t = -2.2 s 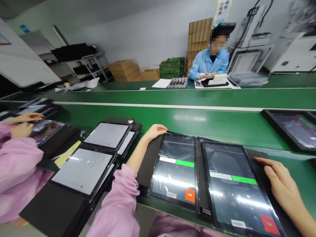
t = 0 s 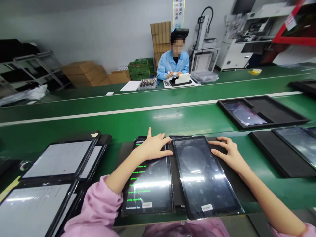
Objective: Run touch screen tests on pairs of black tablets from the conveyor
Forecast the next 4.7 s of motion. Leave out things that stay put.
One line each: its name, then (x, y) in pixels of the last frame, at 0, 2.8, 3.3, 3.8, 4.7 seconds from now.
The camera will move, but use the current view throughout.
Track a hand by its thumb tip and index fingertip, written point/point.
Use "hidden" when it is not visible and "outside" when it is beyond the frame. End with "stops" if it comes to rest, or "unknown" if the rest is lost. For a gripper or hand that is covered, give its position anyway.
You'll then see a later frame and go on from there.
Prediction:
black foam tray with two tablets: (177, 175) (292, 144) outside (272, 154) (272, 154)
black foam tray with two tablets: hidden (180, 152) (180, 152) (180, 152) (168, 170)
left hand: (174, 152)/(170, 145) (230, 138)/(208, 127) unknown
right hand: (210, 148)/(208, 144) (265, 169)/(256, 167) (313, 166)/(305, 163) (237, 145)/(231, 145) (217, 166)/(219, 156)

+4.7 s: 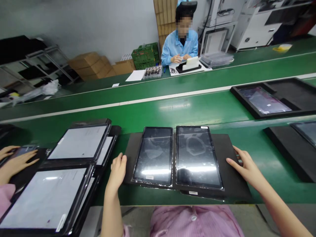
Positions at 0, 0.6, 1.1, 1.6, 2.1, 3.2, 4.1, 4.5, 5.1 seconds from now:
left hand: (124, 154)/(123, 152) (135, 171)/(147, 162) (131, 159)/(135, 145) (135, 160)/(138, 157) (161, 195)/(155, 192) (161, 191)/(158, 195) (134, 192)/(138, 158) (133, 172)/(140, 153) (141, 164)/(139, 149)
right hand: (227, 156)/(229, 146) (214, 167)/(206, 160) (225, 154)/(224, 162) unknown

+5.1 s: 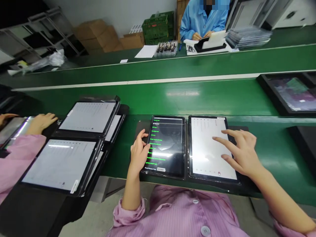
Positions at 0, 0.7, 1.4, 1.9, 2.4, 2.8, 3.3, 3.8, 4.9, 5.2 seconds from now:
left hand: (147, 145)/(145, 131) (148, 145)/(144, 130) (143, 143)/(149, 134) (142, 146)/(148, 135) (176, 124)/(176, 118) (180, 125)/(182, 122) (176, 118)/(178, 115) (173, 113)/(175, 117) (176, 113)/(175, 117) (175, 115)/(176, 116)
right hand: (221, 151)/(214, 139) (227, 147)/(214, 137) (223, 156)/(207, 150) (223, 153)/(205, 146) (216, 146)/(203, 141) (224, 115)/(209, 113) (223, 116)/(211, 112) (220, 116)/(207, 117) (227, 112)/(210, 119) (226, 112)/(210, 115)

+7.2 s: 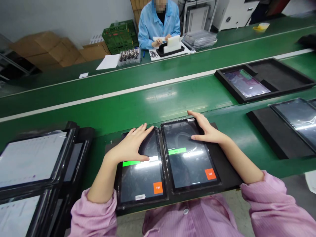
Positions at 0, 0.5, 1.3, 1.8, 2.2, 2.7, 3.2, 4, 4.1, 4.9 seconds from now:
left hand: (149, 159)/(152, 127) (146, 126)/(150, 129) (150, 130)/(149, 130) (149, 128)/(149, 131) (153, 140)/(149, 130) (150, 129)/(149, 130) (150, 132)/(145, 134) unknown
right hand: (189, 139)/(186, 112) (191, 149)/(183, 116) (200, 120)/(187, 123) (208, 115)/(192, 122) (203, 117)/(190, 118) (205, 108)/(191, 108) (180, 117)/(186, 121) (181, 119)/(188, 116) (182, 122)/(189, 116) (179, 123)/(189, 117)

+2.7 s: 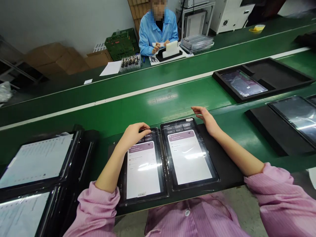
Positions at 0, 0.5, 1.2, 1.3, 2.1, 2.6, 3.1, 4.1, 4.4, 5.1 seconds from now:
right hand: (201, 107)/(190, 108) (179, 117)/(185, 122) (180, 119)/(186, 116) (180, 122)/(187, 116) (177, 123)/(187, 117) (189, 123)/(192, 109) (198, 133)/(199, 133) (199, 157)/(194, 153) (190, 180)/(184, 171) (195, 130)/(196, 124)

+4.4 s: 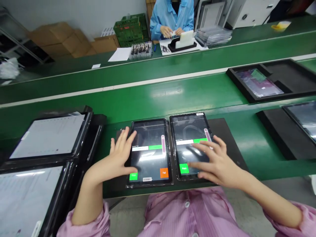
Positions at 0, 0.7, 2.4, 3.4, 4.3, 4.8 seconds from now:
black foam tray with two tablets: (171, 150) (171, 150) hidden (314, 124) outside outside
left hand: (134, 165)/(136, 132) (169, 136)/(166, 124) unknown
right hand: (196, 170)/(190, 162) (203, 124)/(204, 118) (297, 165)/(301, 160) (246, 149)/(245, 149) (201, 135)/(204, 128) (209, 133)/(208, 127)

